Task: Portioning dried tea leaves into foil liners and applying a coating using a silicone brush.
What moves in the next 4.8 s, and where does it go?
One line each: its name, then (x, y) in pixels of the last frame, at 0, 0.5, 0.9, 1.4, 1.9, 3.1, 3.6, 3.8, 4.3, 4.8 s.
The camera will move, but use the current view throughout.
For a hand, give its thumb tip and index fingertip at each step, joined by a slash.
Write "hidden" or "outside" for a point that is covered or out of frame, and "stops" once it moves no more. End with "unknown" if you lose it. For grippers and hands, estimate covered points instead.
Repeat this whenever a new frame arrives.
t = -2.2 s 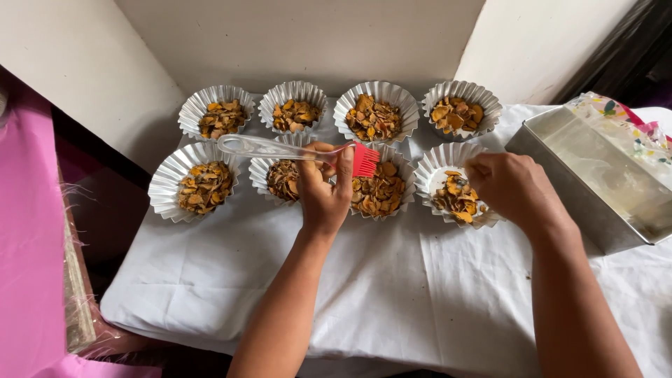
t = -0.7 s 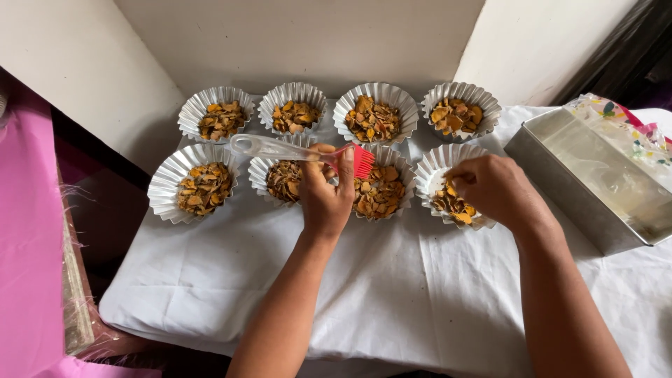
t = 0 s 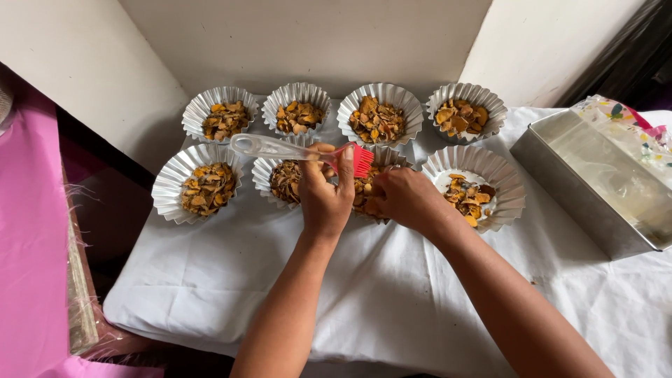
red silicone brush with clear handle: (307, 153) (308, 153) (318, 161) (314, 151) (301, 150) (331, 164) (312, 156) (306, 155) (309, 153) (329, 161)
left hand: (352, 154)/(331, 149) (356, 155)/(338, 152) (371, 163)/(354, 158) (357, 155)/(338, 151) (344, 152)/(326, 149) (374, 166)/(356, 162) (355, 159)/(343, 155) (352, 154)/(334, 151) (352, 153)/(332, 149) (369, 162)/(352, 159)
right hand: (376, 204)/(383, 202) (396, 173)/(399, 167) (400, 167)/(402, 163) (455, 177)/(456, 175) (381, 208)/(383, 191) (401, 176)/(402, 174) (493, 194)/(479, 187) (465, 181)/(463, 168) (373, 208)/(376, 197) (403, 168)/(402, 168)

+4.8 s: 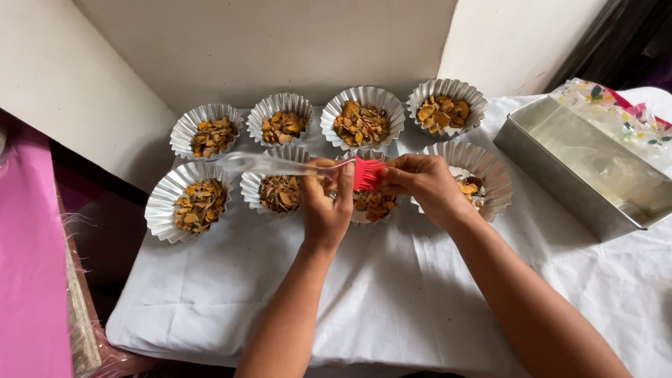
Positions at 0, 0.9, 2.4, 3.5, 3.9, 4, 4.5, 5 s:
red silicone brush with clear handle: (308, 169) (285, 166) (291, 179) (279, 169) (284, 168) (286, 167) (270, 166) (268, 173)
left hand: (347, 166)/(331, 164) (326, 164)/(315, 161) (351, 171)/(334, 168) (329, 162)/(311, 161) (332, 159)/(311, 157) (332, 160)/(312, 158) (316, 159)/(299, 159) (322, 161)/(303, 162)
right hand: (383, 169)/(383, 168) (459, 177)/(451, 177) (387, 176)/(384, 171) (387, 193)/(384, 181) (373, 204)/(376, 198) (374, 201)/(377, 196) (386, 172)/(383, 162) (392, 171)/(390, 161)

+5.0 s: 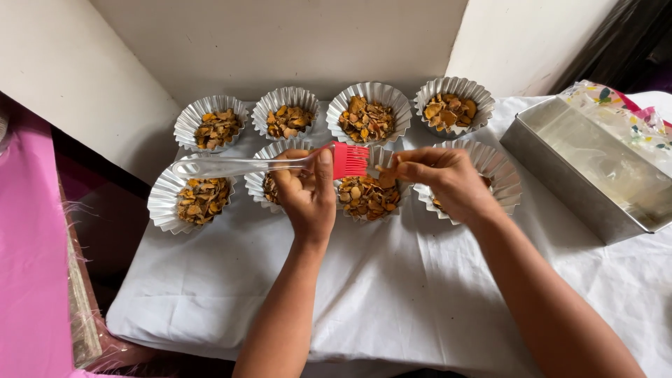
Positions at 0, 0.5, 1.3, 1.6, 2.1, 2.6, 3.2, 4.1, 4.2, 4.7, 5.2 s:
red silicone brush with clear handle: (275, 165) (274, 160) (281, 159) (307, 160) (276, 163) (279, 157) (282, 154) (306, 164) (287, 163) (293, 158) (291, 156)
pinch of dried tea leaves: hidden hidden hidden (384, 170) (412, 152) hidden hidden hidden hidden hidden hidden
pinch of dried tea leaves: hidden hidden hidden hidden hidden hidden hidden (387, 176) (406, 173) hidden hidden
left hand: (330, 154)/(311, 155) (324, 151)/(307, 152) (329, 151)/(310, 152) (347, 157)/(331, 156) (329, 153)/(312, 154) (326, 151)/(310, 152) (328, 150)/(310, 149) (350, 161)/(337, 161) (337, 156)/(321, 155) stops
right hand: (400, 167)/(398, 156) (435, 176)/(436, 154) (383, 180)/(382, 171) (380, 171)/(381, 167) (421, 154)/(418, 151) (399, 185)/(395, 171) (374, 175)/(372, 168) (400, 169)/(393, 168) (418, 168)/(412, 168) (410, 175)/(407, 169) (389, 175)/(387, 167)

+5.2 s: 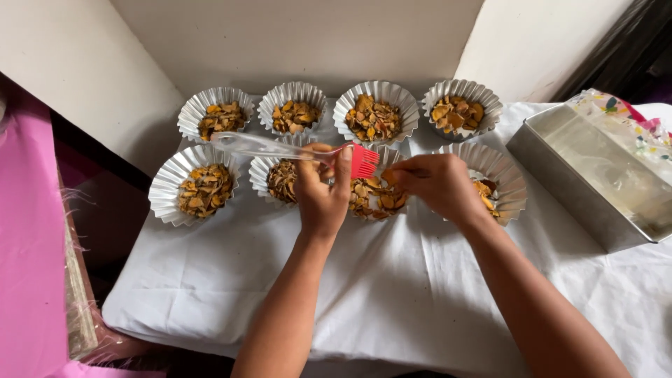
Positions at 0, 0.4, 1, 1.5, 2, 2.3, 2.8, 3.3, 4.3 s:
red silicone brush with clear handle: (300, 153) (339, 170) (306, 155) (306, 154) (311, 155) (326, 161) (336, 167) (319, 161) (325, 170)
fluted foil liner: (375, 184) (375, 184) (375, 184) (387, 183) (401, 185) stops
wide fluted foil liner: (474, 186) (474, 186) (474, 186) (483, 187) (502, 188) stops
left hand: (348, 153)/(329, 151) (378, 168)/(360, 164) (351, 155)/(331, 152) (351, 155)/(331, 151) (355, 156)/(335, 153) (374, 164)/(354, 161) (383, 173)/(364, 168) (364, 159)/(344, 155) (376, 169)/(359, 167)
right hand: (396, 178)/(393, 170) (412, 181)/(407, 172) (399, 190)/(395, 180) (393, 200)/(396, 199) (412, 191)/(412, 184) (410, 187)/(408, 174) (439, 174)/(434, 160) (408, 189)/(403, 178) (408, 177)/(406, 166)

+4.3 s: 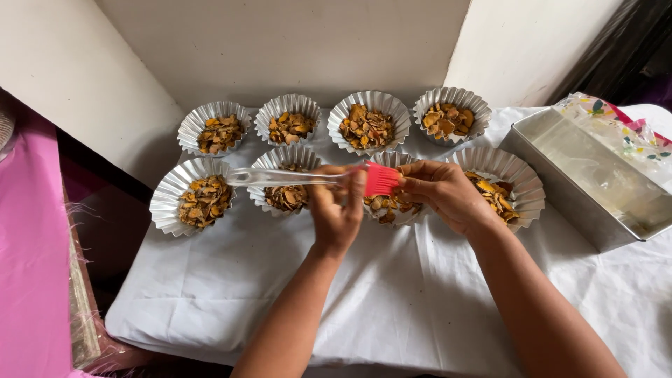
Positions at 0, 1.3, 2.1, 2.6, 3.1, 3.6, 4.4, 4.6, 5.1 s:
red silicone brush with clear handle: (318, 178) (309, 169) (325, 171) (329, 170) (310, 163) (309, 163) (324, 171) (332, 180) (380, 179)
left hand: (367, 176)/(351, 174) (354, 168)/(335, 166) (366, 172)/(347, 171) (370, 174)/(352, 170) (350, 165)/(331, 162) (350, 165)/(332, 162) (362, 169)/(342, 168) (376, 180)/(355, 176) (403, 200)/(392, 187)
right hand: (400, 183)/(397, 172) (383, 196)/(381, 187) (421, 172)/(421, 160) (447, 183)/(450, 162) (398, 208)/(387, 190) (386, 212)/(388, 201) (402, 181)/(398, 177) (403, 180)/(400, 174) (484, 175)/(483, 172)

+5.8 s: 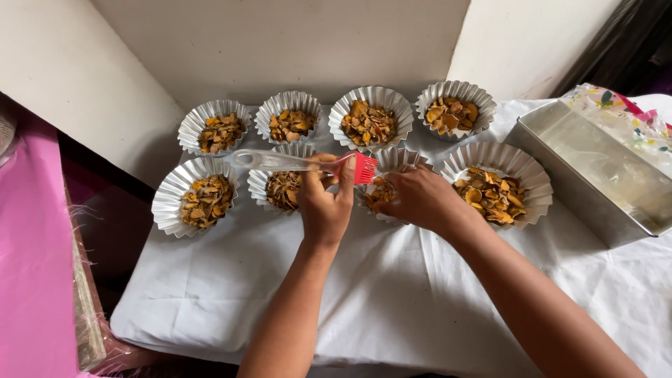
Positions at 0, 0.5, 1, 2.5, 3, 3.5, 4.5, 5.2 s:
red silicone brush with clear handle: (308, 164) (312, 162) (326, 184) (376, 173) (312, 165) (311, 163) (313, 163) (375, 175)
left hand: (354, 162)/(335, 159) (356, 162)/(336, 158) (382, 176)/(358, 171) (400, 178)/(384, 175) (353, 157)/(338, 159) (346, 156)/(331, 156) (351, 152)/(337, 158) (393, 181)/(384, 178)
right hand: (379, 207)/(387, 184) (389, 194)/(390, 194) (411, 170)/(406, 161) (459, 169)/(456, 162) (401, 182)/(400, 167) (368, 198)/(369, 182) (403, 168)/(400, 161) (489, 167)/(486, 157)

